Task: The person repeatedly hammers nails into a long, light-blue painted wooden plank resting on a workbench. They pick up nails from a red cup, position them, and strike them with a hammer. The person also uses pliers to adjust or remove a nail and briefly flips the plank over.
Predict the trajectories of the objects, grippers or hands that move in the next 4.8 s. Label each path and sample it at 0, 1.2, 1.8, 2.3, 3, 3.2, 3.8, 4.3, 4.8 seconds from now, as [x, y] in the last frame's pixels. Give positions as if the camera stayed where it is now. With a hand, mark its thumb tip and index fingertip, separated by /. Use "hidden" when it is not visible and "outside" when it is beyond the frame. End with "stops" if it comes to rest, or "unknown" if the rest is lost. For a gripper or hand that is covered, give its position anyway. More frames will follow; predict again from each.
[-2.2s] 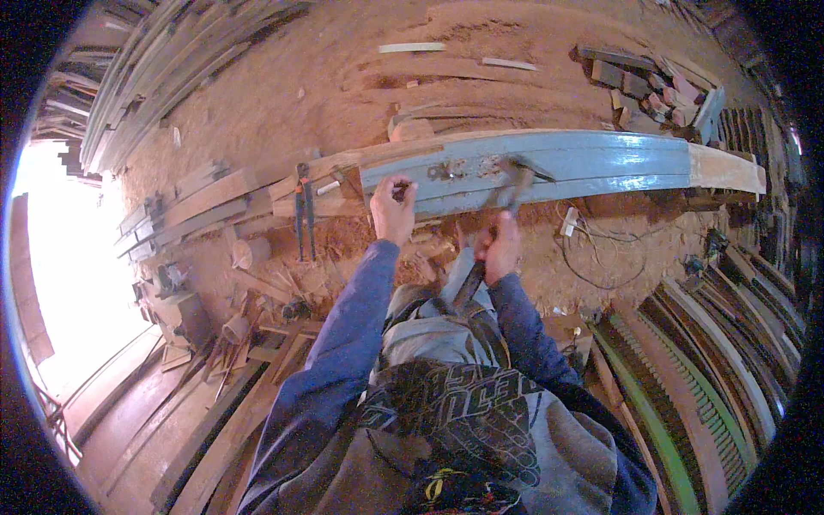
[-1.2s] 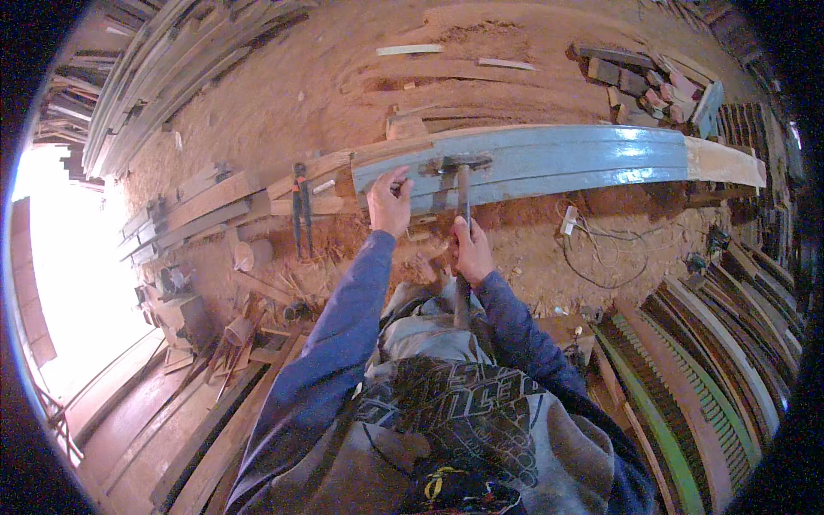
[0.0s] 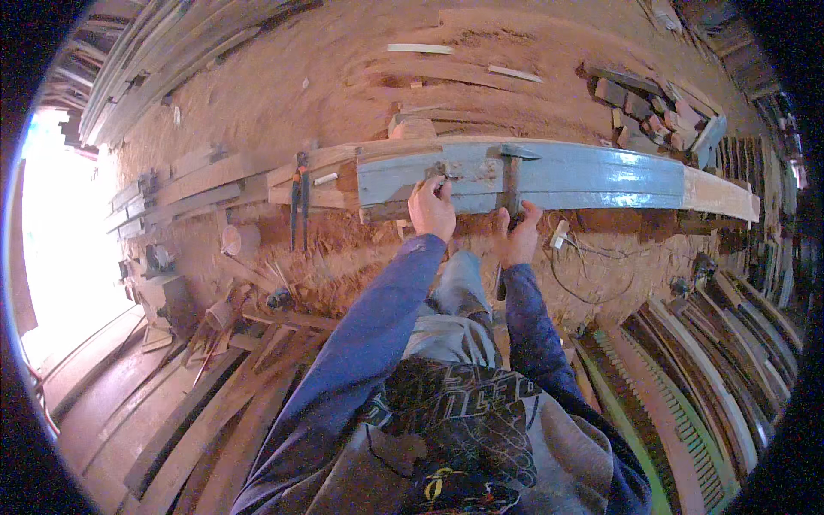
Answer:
hammer with dark handle: [512, 200] [512, 251] stops
right hand: [503, 208]/[526, 202] [458, 188]/[462, 177] [451, 185]/[454, 178] [453, 187]/[458, 180] [450, 166]/[455, 168] [460, 164]/[463, 168] [473, 177]/[475, 177] [466, 181]/[469, 179] [458, 160]/[467, 168]

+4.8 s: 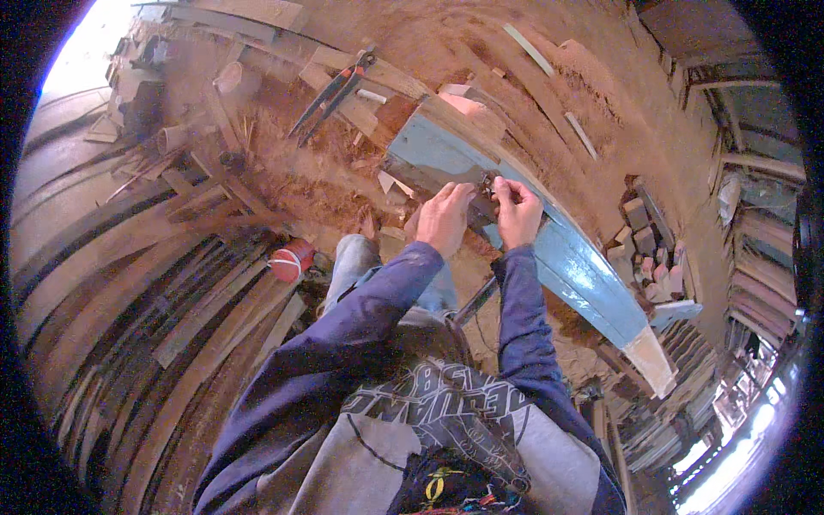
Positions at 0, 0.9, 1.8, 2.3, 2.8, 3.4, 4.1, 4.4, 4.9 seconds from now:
long black pincers with orange collars: [333, 94] [333, 94] [333, 94] [333, 94] [299, 131] [561, 293] [587, 236] [588, 215] [594, 250]
left hand: [464, 201]/[467, 189] [341, 323]/[346, 325] [330, 342]/[333, 344] [303, 327]/[305, 328] [260, 272]/[263, 267] [498, 234]/[482, 213] [510, 229]/[507, 225] [519, 236]/[516, 230] [439, 163]/[434, 154]
right hand: [499, 179]/[498, 189] [533, 215]/[532, 208] [453, 240]/[460, 233] [314, 97]/[361, 75] [278, 119]/[305, 108] [549, 328]/[555, 289] [615, 261]/[604, 232] [616, 240]/[600, 218] [622, 288]/[615, 251]

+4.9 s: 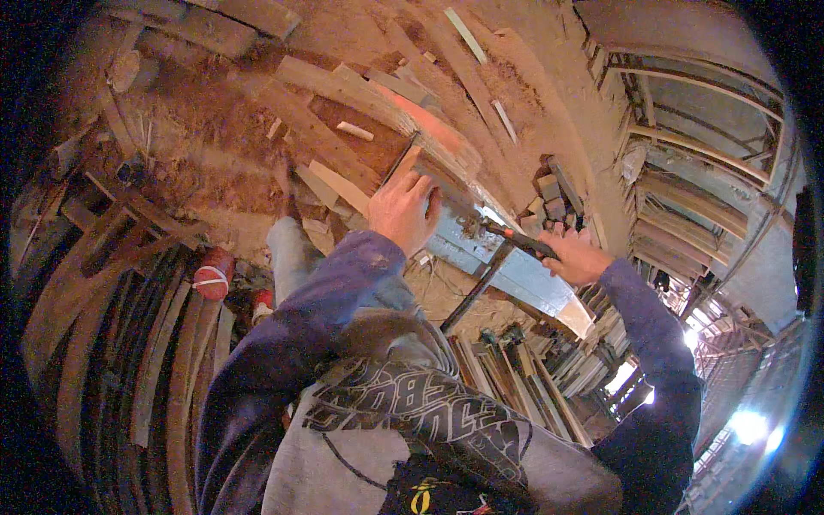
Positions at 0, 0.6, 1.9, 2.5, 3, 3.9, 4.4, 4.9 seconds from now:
long black pincers with orange collars: [525, 243] [450, 272] [411, 267] [445, 280] [471, 275] [462, 287] [477, 273] [493, 263]
left hand: [436, 197]/[433, 191] [446, 165]/[442, 146] [447, 169]/[448, 140] [443, 181]/[460, 162] [436, 219]/[453, 211] [421, 208]/[442, 220] [428, 214]/[453, 221] [425, 183]/[443, 167]
right hand: [546, 268]/[540, 244] [425, 299]/[435, 290] [396, 270]/[403, 272] [435, 315]/[436, 289] [474, 322]/[472, 302] [466, 324]/[465, 316] [482, 300]/[474, 295] [500, 288]/[494, 295]

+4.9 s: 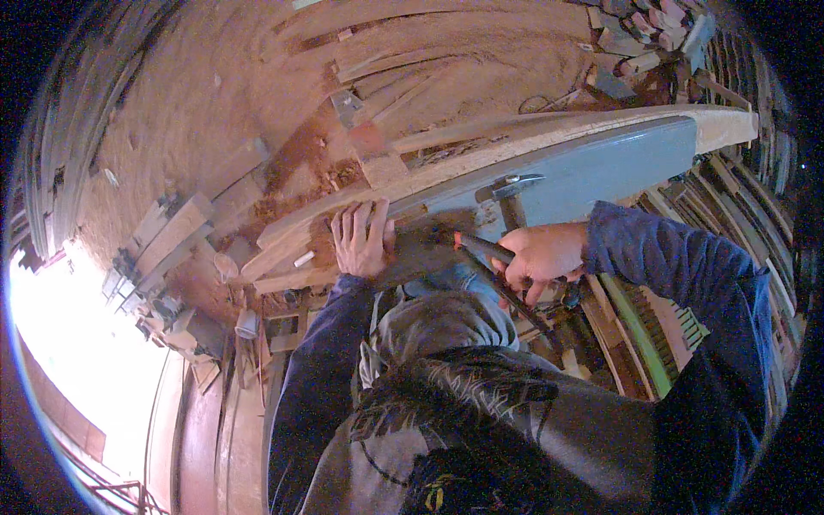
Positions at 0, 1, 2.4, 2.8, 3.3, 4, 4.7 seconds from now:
long black pincers with orange collars: [484, 259] [466, 280] [458, 274] [470, 261] [467, 256] [435, 317] [438, 300]
rusty metal latch plate: [433, 233] [433, 233] [447, 211] [451, 203] [444, 209] [450, 287] hidden
left hand: [385, 222]/[381, 198] [386, 197]/[367, 174] [392, 190]/[374, 163] [391, 185]/[369, 150] [381, 187]/[358, 156] [324, 92]/[315, 82] [293, 218]/[294, 194]
right hand: [505, 286]/[509, 290] [466, 315]/[475, 314] [452, 292]/[461, 287] [467, 278]/[477, 274] [468, 267]/[471, 262] [419, 308]/[424, 311] [433, 303]/[427, 299]

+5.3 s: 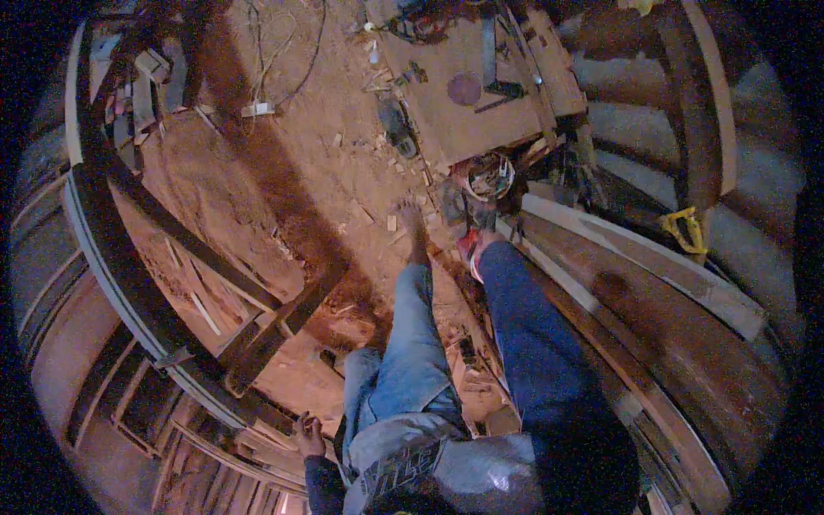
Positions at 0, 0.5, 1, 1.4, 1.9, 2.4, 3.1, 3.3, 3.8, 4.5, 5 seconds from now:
hammer with dark handle: [174, 358] [174, 358] [174, 358] [167, 323] [208, 364] [149, 323] [215, 379] [194, 347] [159, 330] [168, 354] [174, 350]
long black pincers with orange collars: [471, 232] [343, 322] [269, 434] [269, 432] [264, 427] stops
left hand: [316, 420]/[307, 411] [343, 361]/[334, 342] [275, 406]/[277, 411] [278, 414]/[282, 427] [278, 407]/[280, 423] [275, 409]/[277, 423] [277, 408]/[277, 423] [278, 409]/[277, 424] [279, 407]/[280, 421] stops
right hand: [477, 226]/[486, 224] [365, 312]/[355, 294] [225, 345]/[215, 328] [188, 294]/[188, 279] [191, 331]/[188, 315] [133, 316]/[132, 297] [195, 347]/[193, 331] [180, 326]/[176, 303] [183, 322]/[186, 310] [187, 341]/[185, 320] [192, 336]/[185, 313]

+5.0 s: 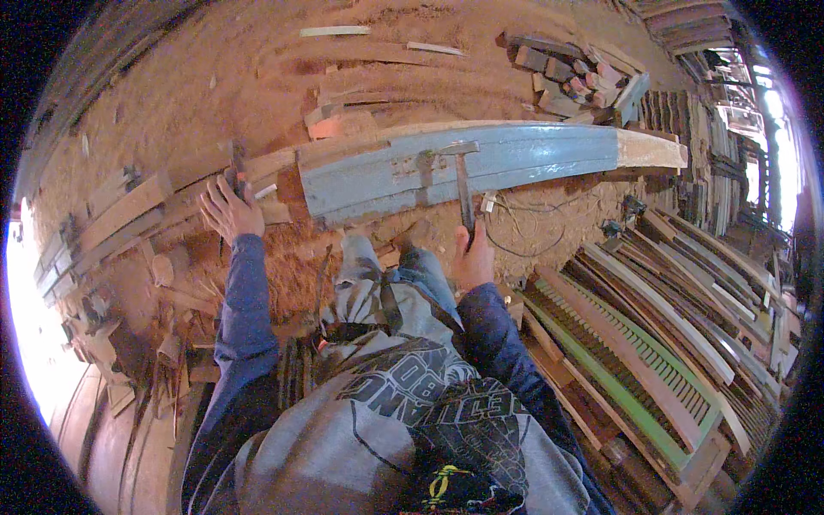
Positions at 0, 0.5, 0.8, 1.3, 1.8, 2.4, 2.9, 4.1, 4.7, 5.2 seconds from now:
hammer with dark handle: [463, 191] [482, 204] [378, 203] [400, 191] [349, 184] [348, 181] [352, 181] [532, 184] [562, 170] [628, 188]
right hand: [462, 229]/[474, 222] [492, 238]/[485, 240] [407, 231]/[415, 225] [428, 223]/[434, 219] [381, 225]/[394, 202] [380, 225]/[393, 201] [383, 220]/[397, 203] [519, 187]/[506, 191] [538, 180]/[522, 183] [610, 189]/[601, 188]

